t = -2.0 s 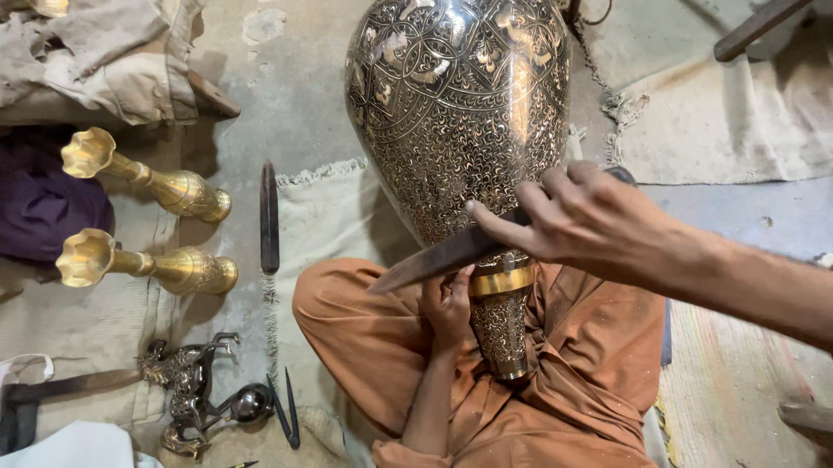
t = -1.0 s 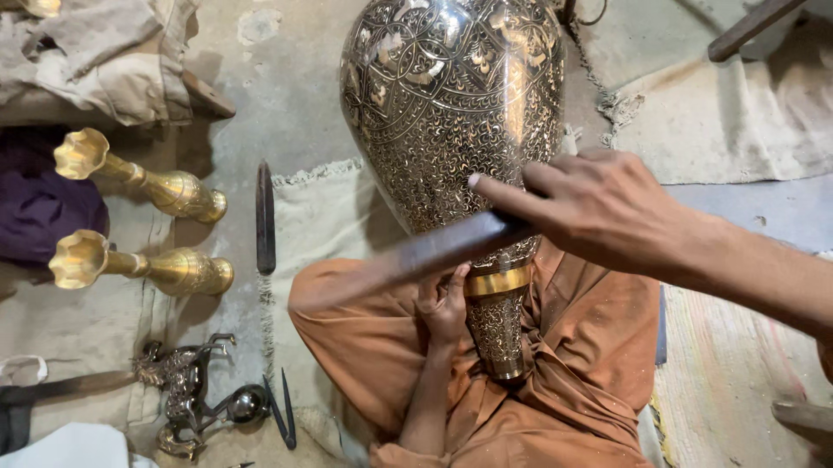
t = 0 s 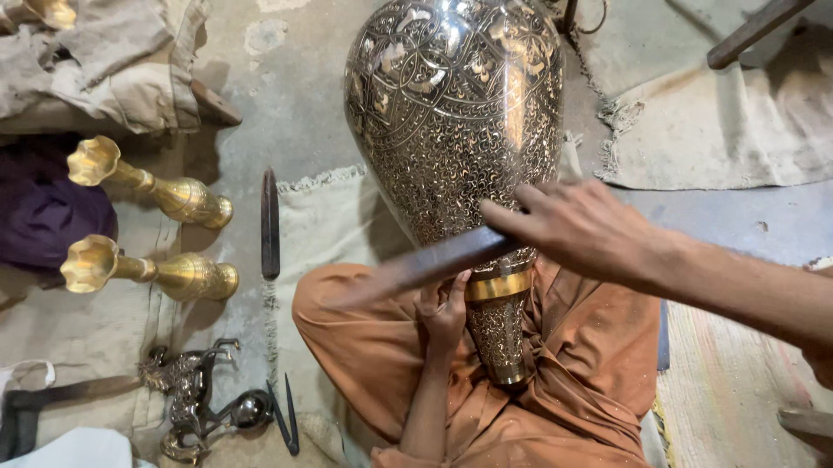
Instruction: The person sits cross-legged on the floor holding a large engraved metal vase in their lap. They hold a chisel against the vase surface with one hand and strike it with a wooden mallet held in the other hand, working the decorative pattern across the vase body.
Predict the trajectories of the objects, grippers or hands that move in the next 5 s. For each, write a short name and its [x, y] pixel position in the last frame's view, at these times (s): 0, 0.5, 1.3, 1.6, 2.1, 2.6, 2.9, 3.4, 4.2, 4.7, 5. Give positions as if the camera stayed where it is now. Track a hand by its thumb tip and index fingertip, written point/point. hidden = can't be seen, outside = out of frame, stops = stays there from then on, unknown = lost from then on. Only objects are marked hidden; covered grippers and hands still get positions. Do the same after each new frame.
wooden mallet stick: [462, 251] [480, 249] [640, 214] [620, 216] [634, 188] [634, 154] [574, 205] [624, 168] [604, 205] [593, 206] [619, 208]
small metal chisel: [442, 295] [443, 295] [462, 247] [480, 229] [485, 227] [487, 219] [490, 219] [495, 217] [476, 203] [503, 209] [505, 212]
left hand: [467, 266]/[460, 258] [465, 266]/[454, 258] [484, 248]/[473, 235] [492, 235]/[493, 218] [493, 236]/[496, 212] [486, 231]/[496, 206] [492, 230]/[501, 207] [489, 229]/[502, 208] [489, 218]/[494, 191] [494, 225]/[521, 200] [496, 227]/[519, 201]
right hand: [523, 221]/[482, 197] [531, 222]/[473, 206] [635, 271]/[663, 232] [638, 261]/[664, 223] [653, 226]/[673, 200] [613, 223]/[632, 182] [615, 222]/[622, 198] [604, 226]/[621, 193] [635, 242]/[650, 203] [634, 239]/[652, 202] [627, 237]/[655, 215]

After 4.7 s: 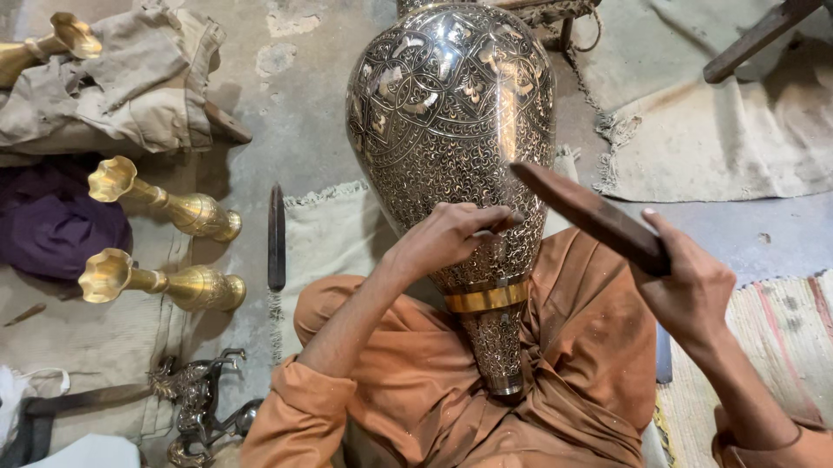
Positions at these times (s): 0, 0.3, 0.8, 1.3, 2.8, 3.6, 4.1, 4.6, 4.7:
wooden mallet stick: [592, 218] [619, 221] [627, 212] [638, 238] [616, 251] [629, 221] [633, 230] [699, 201] [725, 200]
small metal chisel: [502, 222] [505, 225] [506, 223] [505, 224] [509, 229] [392, 232] [401, 246] [436, 244] [441, 242]
left hand: [494, 238]/[520, 213] [496, 239]/[518, 214] [499, 239]/[522, 214] [496, 237]/[518, 216] [489, 236]/[526, 220] [404, 234]/[395, 218] [416, 249]/[405, 236] [457, 237]/[444, 228] [463, 239]/[450, 219]
right hand: [634, 251]/[651, 215] [627, 249]/[654, 227] [626, 241]/[667, 205] [618, 248]/[658, 212] [604, 257]/[644, 225] [598, 276]/[614, 265] [606, 288]/[619, 276] [659, 297]/[679, 259] [648, 307]/[677, 248]

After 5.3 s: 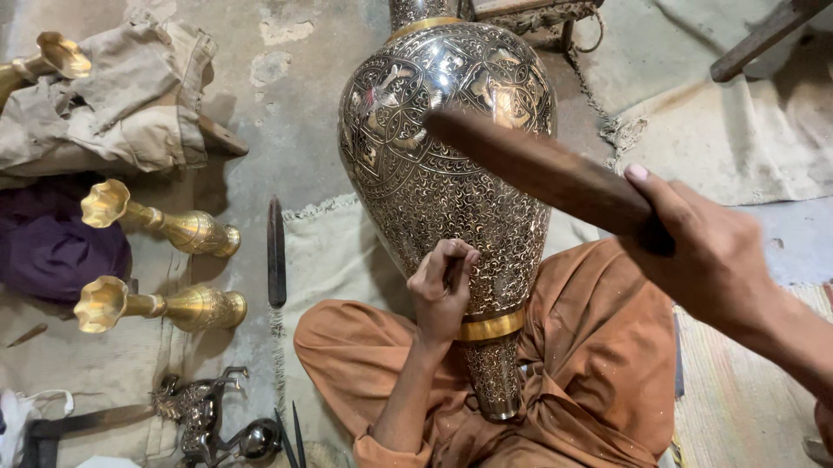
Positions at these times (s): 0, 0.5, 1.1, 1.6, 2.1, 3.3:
wooden mallet stick: [553, 178] [529, 182] [542, 182] [509, 226] [594, 168] [577, 214]
small metal chisel: [454, 265] [453, 256] [454, 258] [453, 264] [458, 258] [469, 236]
left hand: [474, 253]/[463, 248] [475, 252]/[463, 244] [473, 256]/[463, 240] [472, 255]/[467, 236] [467, 261]/[466, 238] [487, 244]/[483, 219]
right hand: [637, 220]/[616, 181] [610, 219]/[599, 165] [614, 203]/[622, 161] [603, 209]/[578, 174] [610, 205]/[618, 160] [633, 254]/[635, 209]

